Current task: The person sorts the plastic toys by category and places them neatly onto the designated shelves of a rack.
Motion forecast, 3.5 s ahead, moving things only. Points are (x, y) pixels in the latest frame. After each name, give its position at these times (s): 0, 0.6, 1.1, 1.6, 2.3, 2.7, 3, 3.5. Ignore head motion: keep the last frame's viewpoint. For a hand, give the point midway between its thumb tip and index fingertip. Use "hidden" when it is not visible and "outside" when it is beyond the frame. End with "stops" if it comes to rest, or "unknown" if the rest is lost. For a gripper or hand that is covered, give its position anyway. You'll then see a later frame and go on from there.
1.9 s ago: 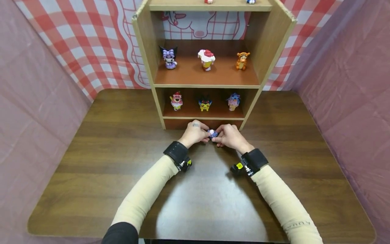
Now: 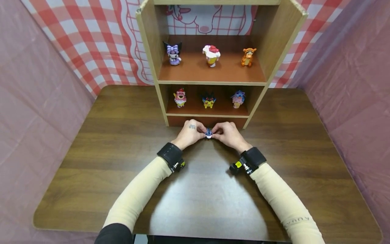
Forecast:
blue donkey figurine: (209, 134) (210, 131) (210, 123) (212, 112) (214, 98) (213, 90) (214, 86) (211, 67)
left hand: (210, 134) (211, 130) (212, 121) (213, 111) (215, 96) (215, 88) (214, 84) (211, 66)
right hand: (215, 134) (216, 131) (217, 123) (219, 114) (221, 98) (221, 90) (221, 87) (219, 68)

